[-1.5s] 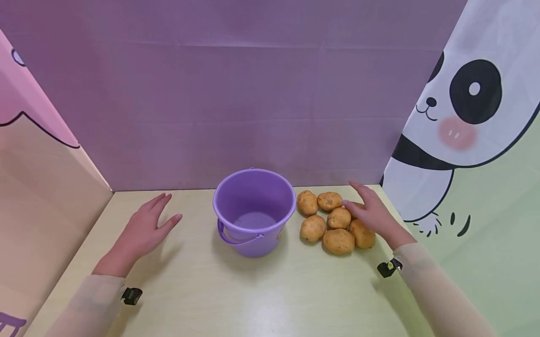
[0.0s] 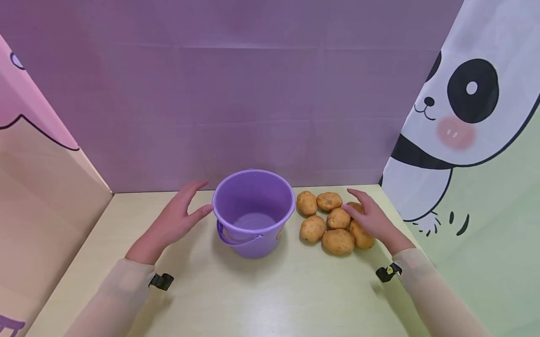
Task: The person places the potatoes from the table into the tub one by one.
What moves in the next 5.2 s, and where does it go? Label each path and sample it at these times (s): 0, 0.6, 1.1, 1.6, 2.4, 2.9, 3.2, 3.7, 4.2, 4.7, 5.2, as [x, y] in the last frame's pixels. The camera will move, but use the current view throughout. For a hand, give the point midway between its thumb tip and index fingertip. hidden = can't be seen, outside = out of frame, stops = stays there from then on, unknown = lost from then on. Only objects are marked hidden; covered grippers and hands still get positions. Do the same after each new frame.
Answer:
small brown potato: [355, 208] [355, 208] [355, 208] [355, 208] [355, 208] [355, 208] [356, 209] [358, 205] [355, 193] [337, 182] [317, 176]
left hand: [205, 193] [220, 193] [227, 196] unknown
right hand: [336, 197] [336, 197] [337, 197] [338, 197] [343, 201] [341, 204] [341, 205] [342, 200] [338, 189] [322, 179] [302, 172]

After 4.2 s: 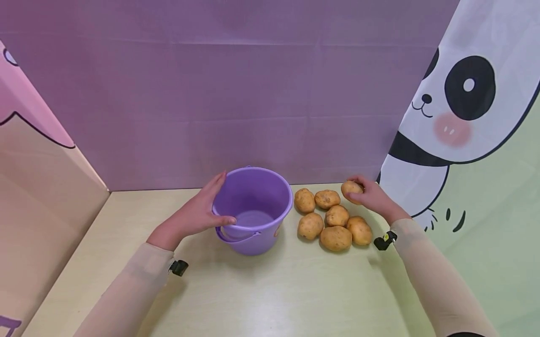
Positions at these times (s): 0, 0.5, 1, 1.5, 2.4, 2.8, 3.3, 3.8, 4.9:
small brown potato: [353, 191] [335, 180] [314, 174] [299, 169] [273, 175] [267, 178] [265, 179] [255, 215] [255, 215]
right hand: [336, 187] [320, 177] [300, 169] [287, 164] [263, 170] [257, 174] [255, 175] [255, 177] [312, 193]

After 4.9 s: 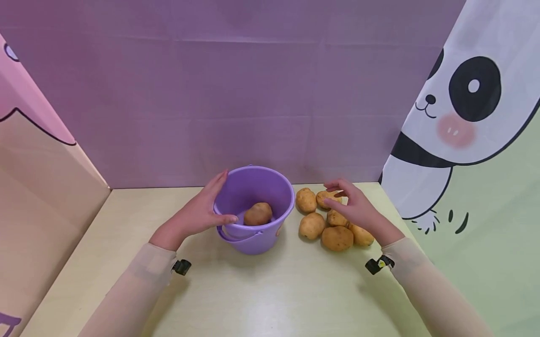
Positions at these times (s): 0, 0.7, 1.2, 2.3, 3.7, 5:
plump yellow-brown potato: [363, 235] [363, 235] [363, 235] [362, 229] [367, 221] [351, 201]
right hand: [314, 193] [337, 205] [345, 213] [348, 226] [349, 218] [335, 197]

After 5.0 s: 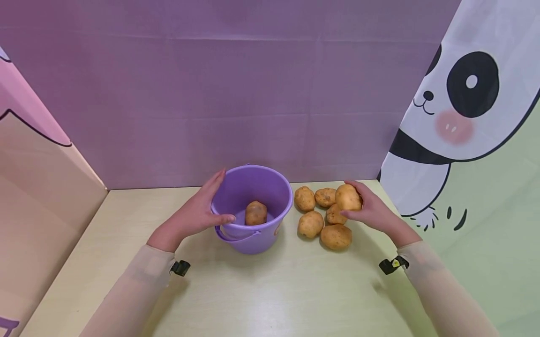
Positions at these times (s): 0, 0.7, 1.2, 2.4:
plump yellow-brown potato: [348, 199] [331, 187] [316, 179] [270, 184]
right hand: [333, 195] [316, 184] [300, 178] [256, 184]

